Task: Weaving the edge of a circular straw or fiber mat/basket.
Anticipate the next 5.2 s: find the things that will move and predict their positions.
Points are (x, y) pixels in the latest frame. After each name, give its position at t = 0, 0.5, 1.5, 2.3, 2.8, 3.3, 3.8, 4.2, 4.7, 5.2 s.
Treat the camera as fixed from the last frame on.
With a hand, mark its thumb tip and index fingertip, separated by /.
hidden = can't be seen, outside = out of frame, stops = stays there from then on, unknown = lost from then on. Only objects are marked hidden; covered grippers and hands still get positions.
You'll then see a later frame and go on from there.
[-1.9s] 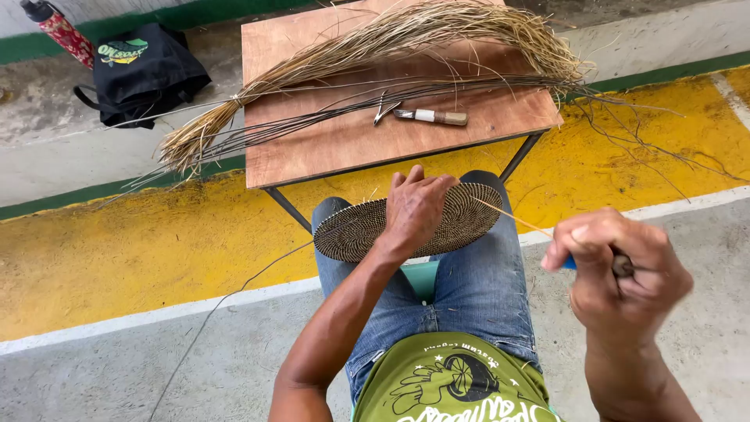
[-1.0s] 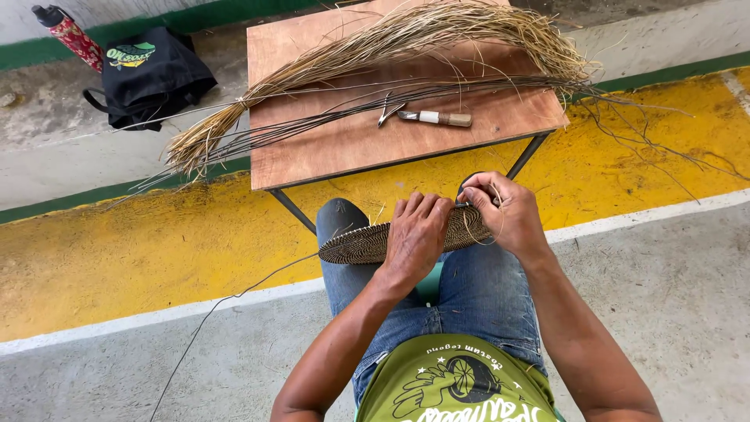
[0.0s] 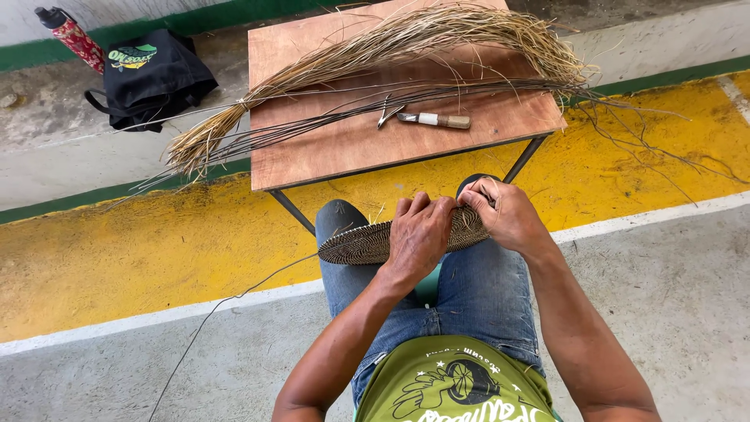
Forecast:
blue-handled awl: (490, 206) (493, 211) (485, 205) (539, 246) (531, 241) (500, 228) (498, 231) (496, 240) (493, 252) (487, 207)
pale straw weaving strand: (468, 217) (461, 207) (450, 169) (480, 206) (470, 232) (480, 251) (482, 251) (472, 234) (473, 212) (463, 166)
left hand: (455, 215)/(452, 207) (450, 207)/(450, 198) (440, 197)/(455, 186) (441, 190)/(451, 180) (440, 210)/(435, 203) (446, 243)/(441, 237) (446, 242)/(442, 233) (444, 232)/(441, 222) (443, 230)/(448, 214) (446, 206)/(444, 204)
right hand: (465, 196)/(463, 198) (471, 195)/(470, 183) (467, 193)/(469, 183) (531, 226)/(536, 218) (516, 202)/(516, 190) (474, 217)/(470, 213) (468, 225)/(462, 223) (465, 209)/(456, 212) (459, 208)/(451, 215) (463, 191)/(467, 187)

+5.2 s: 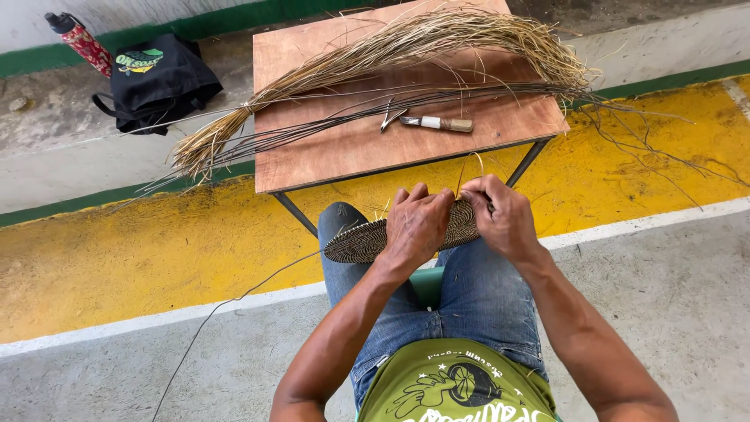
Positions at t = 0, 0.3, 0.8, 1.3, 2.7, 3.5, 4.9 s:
blue-handled awl: (490, 209) (490, 215) (490, 229) (491, 244) hidden hidden hidden
pale straw weaving strand: (466, 168) (455, 162) (440, 166) (463, 205) (468, 240) (464, 213) (440, 179)
left hand: (448, 207)/(447, 205) (441, 210)/(459, 194) (442, 194)/(450, 178) (440, 193)/(451, 180) (445, 231)/(442, 218) (445, 216)/(447, 203) (435, 192)/(444, 177)
right hand: (465, 192)/(470, 188) (450, 170)/(452, 163) (455, 192)/(454, 183) (487, 211)/(488, 204) (463, 210)/(459, 208) (458, 204)/(454, 210) (448, 202)/(452, 197)

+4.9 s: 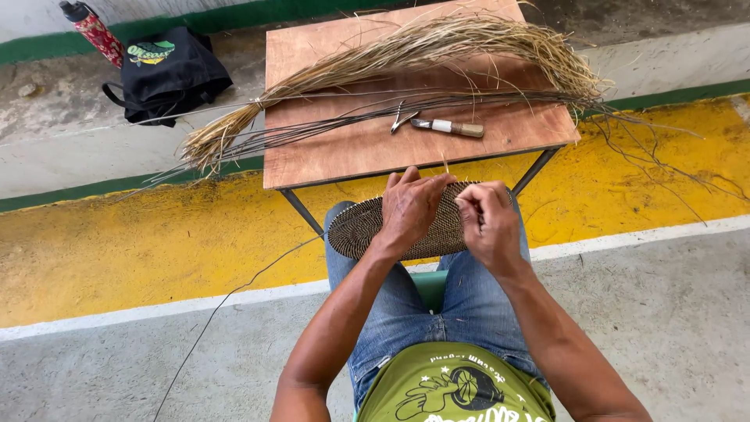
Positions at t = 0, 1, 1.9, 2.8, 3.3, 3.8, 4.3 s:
oval woven fiber mat: (416, 222) (418, 224) (418, 241) (422, 227) stops
pale straw weaving strand: (449, 176) (488, 209) (470, 236) (462, 184) (468, 170) (445, 172) (449, 180)
left hand: (443, 189)/(453, 175) (440, 200)/(445, 187) (446, 231)/(449, 206) (446, 208)/(448, 196) (446, 207)/(449, 195) (439, 197)/(452, 182) (444, 192)/(450, 182)
right hand: (457, 199)/(460, 194) (516, 202)/(533, 183) (465, 210)/(461, 204) (465, 203)/(468, 193) (459, 190)/(465, 188) (461, 177)/(467, 170) (460, 194)/(459, 192)

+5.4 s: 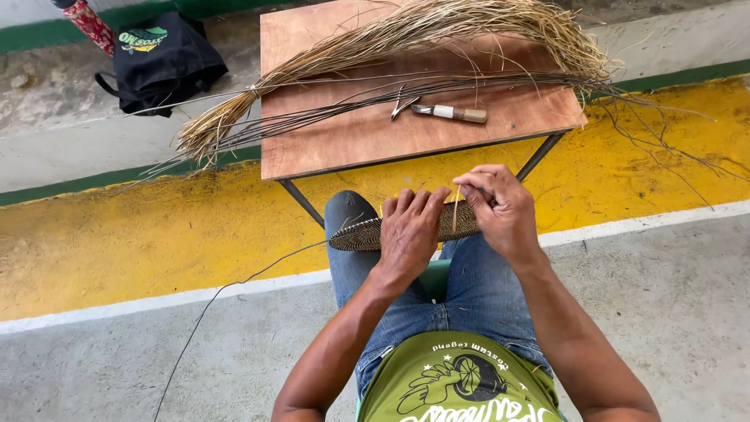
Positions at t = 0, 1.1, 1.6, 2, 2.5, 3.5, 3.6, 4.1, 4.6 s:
pale straw weaving strand: (456, 209) (460, 218) (458, 184) (455, 180) (442, 167) (443, 178) (443, 180) (452, 213) (461, 251)
left hand: (438, 213)/(446, 190) (443, 217)/(442, 205) (441, 200)/(438, 195) (439, 202)/(437, 195) (437, 212)/(450, 193) (437, 195)/(446, 177) (436, 194)/(445, 177) (438, 188)/(440, 159) (413, 234)/(416, 214)
right hand: (462, 187)/(459, 178) (456, 202)/(449, 207) (467, 199)/(470, 192) (449, 204)/(454, 193) (443, 180)/(446, 176) (444, 209)/(450, 189) (446, 203)/(446, 193) (468, 253)/(459, 245) (466, 231)/(463, 211)

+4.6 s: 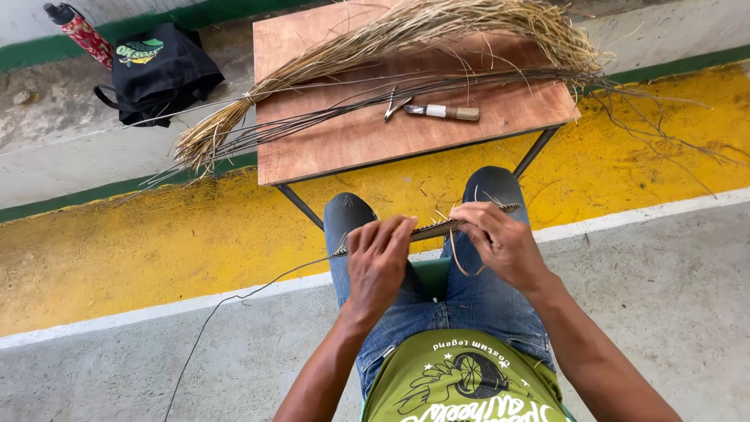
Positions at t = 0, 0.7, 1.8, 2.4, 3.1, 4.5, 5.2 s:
oval woven fiber mat: (424, 231) (425, 233) (423, 230) (419, 218) stops
pale straw weaving strand: (457, 252) (459, 259) (457, 247) (453, 165) (448, 189) (445, 187) (448, 182)
left hand: (410, 236)/(411, 216) (396, 251)/(392, 243) (430, 227)/(429, 217) (419, 202)/(419, 195) (413, 204)/(416, 192) (416, 201)/(414, 194) (429, 198)/(428, 190)
right hand: (462, 232)/(458, 212) (467, 229)/(455, 222) (464, 217)/(467, 194) (443, 208)/(443, 192) (454, 159)/(451, 150) (452, 194)/(447, 193) (441, 208)/(448, 186)

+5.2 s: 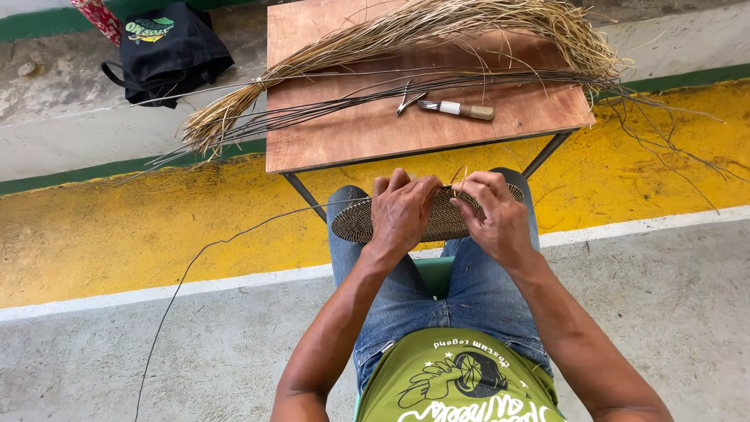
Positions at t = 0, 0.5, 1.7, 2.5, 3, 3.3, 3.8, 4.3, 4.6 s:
pale straw weaving strand: (459, 177) (450, 159) (446, 172) (464, 176) (454, 185) (453, 185) (453, 188) (452, 175) (448, 166)
left hand: (440, 192)/(439, 184) (434, 197)/(453, 175) (432, 187)/(447, 167) (435, 191)/(440, 179) (429, 200)/(435, 187) stops
right hand: (451, 203)/(459, 181) (451, 166)/(453, 162) (445, 197)/(448, 180) (470, 159)/(486, 133) (458, 171)/(455, 163) (460, 170)/(459, 164) (452, 183)/(448, 176) (454, 201)/(458, 183) (450, 173)/(455, 167)

